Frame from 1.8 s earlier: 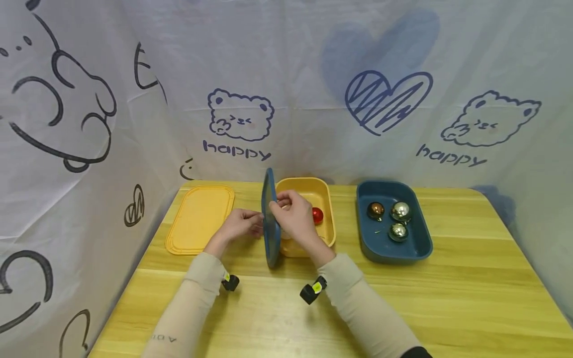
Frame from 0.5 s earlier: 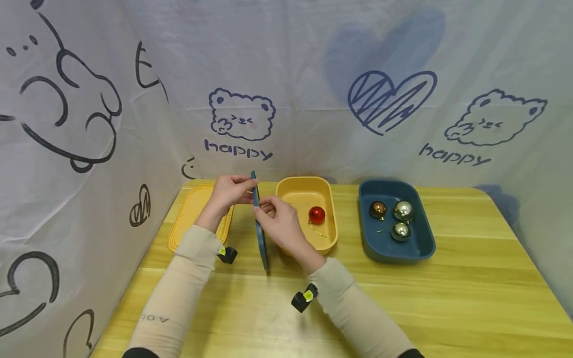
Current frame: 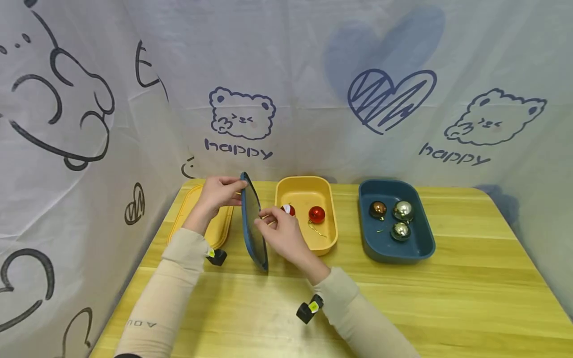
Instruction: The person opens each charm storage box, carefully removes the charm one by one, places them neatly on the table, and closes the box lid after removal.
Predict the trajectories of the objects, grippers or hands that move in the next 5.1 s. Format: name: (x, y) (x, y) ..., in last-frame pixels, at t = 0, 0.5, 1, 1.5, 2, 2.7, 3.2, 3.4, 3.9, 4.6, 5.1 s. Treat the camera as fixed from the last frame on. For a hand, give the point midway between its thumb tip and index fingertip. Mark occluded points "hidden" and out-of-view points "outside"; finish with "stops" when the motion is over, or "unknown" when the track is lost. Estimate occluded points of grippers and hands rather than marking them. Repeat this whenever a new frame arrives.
blue box lid: (253, 222) (248, 223) (245, 225) (244, 227) (244, 230) (244, 235) (244, 234) (244, 234) (244, 234) (245, 229) (248, 226)
left hand: (246, 182) (236, 183) (231, 186) (227, 193) (224, 203) (226, 212) stops
right hand: (257, 216) (260, 249) (261, 266) (261, 268) (260, 268) (262, 270) (261, 269) (262, 268) (262, 269) (262, 263) (261, 259)

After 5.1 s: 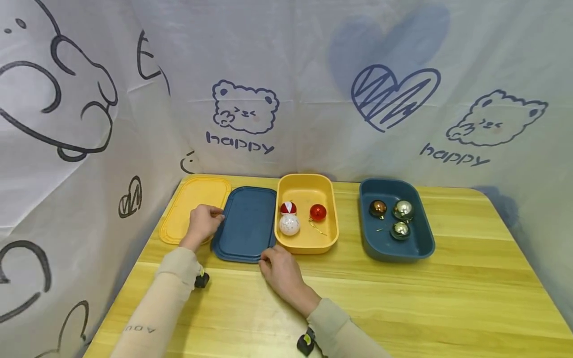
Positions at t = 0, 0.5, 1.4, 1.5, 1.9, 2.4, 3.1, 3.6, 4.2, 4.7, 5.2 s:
blue box lid: (246, 224) (249, 222) (250, 219) (250, 218) (250, 214) stops
left hand: (225, 211) (224, 221) (229, 241) (230, 241) (232, 239) (232, 238) (243, 217) (273, 200) (278, 194) unknown
right hand: (260, 257) (264, 253) (264, 252) (264, 252) (263, 249) (262, 247) (269, 235) (298, 213) (297, 213) (292, 218) (291, 218)

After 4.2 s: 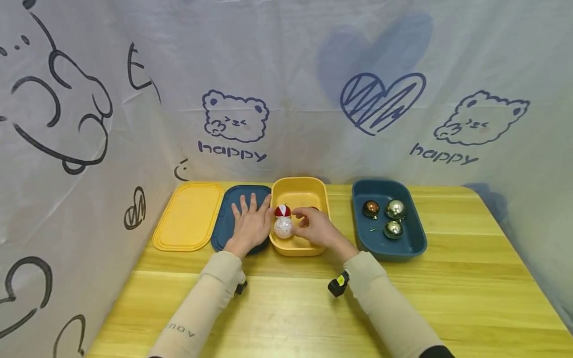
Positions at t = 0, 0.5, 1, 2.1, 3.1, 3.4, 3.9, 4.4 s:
white speckled ball ornament: (284, 228) (284, 228) (284, 227) (298, 230) (301, 270) (302, 279) (301, 285) (301, 285)
right hand: (290, 219) (285, 224) (284, 225) (298, 229) (300, 268) (301, 276) stops

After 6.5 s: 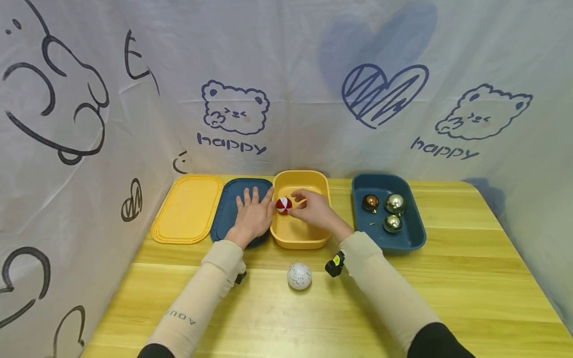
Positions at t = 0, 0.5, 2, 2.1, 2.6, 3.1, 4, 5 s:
red and white ball ornament: (284, 206) (284, 205) (288, 203) (291, 203) (309, 210) (324, 230) (336, 268) (336, 273)
right hand: (288, 202) (287, 202) (288, 204) (291, 204) (307, 212) (322, 230) (334, 266) (334, 272)

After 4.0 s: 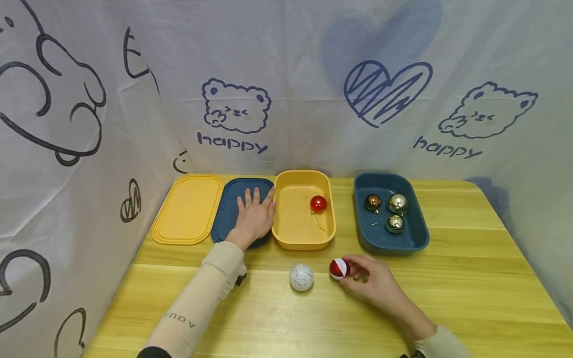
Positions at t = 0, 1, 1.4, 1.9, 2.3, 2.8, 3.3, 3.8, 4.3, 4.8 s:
right hand: (336, 267) (336, 273) (336, 272) (338, 272) (339, 254) (328, 215) (315, 200) (310, 196) stops

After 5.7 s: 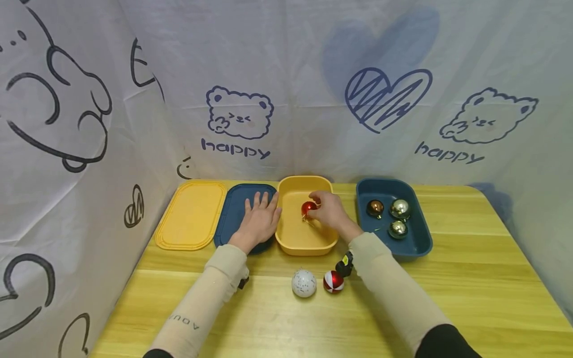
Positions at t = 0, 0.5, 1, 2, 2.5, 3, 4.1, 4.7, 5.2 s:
shiny red ball ornament: (309, 209) (302, 210) (290, 215) (289, 214) (303, 209) (318, 210) (346, 244) (361, 268) (366, 276)
right hand: (306, 203) (303, 207) (295, 211) (289, 213) (301, 208) (316, 210) (345, 243) (358, 264) (362, 271)

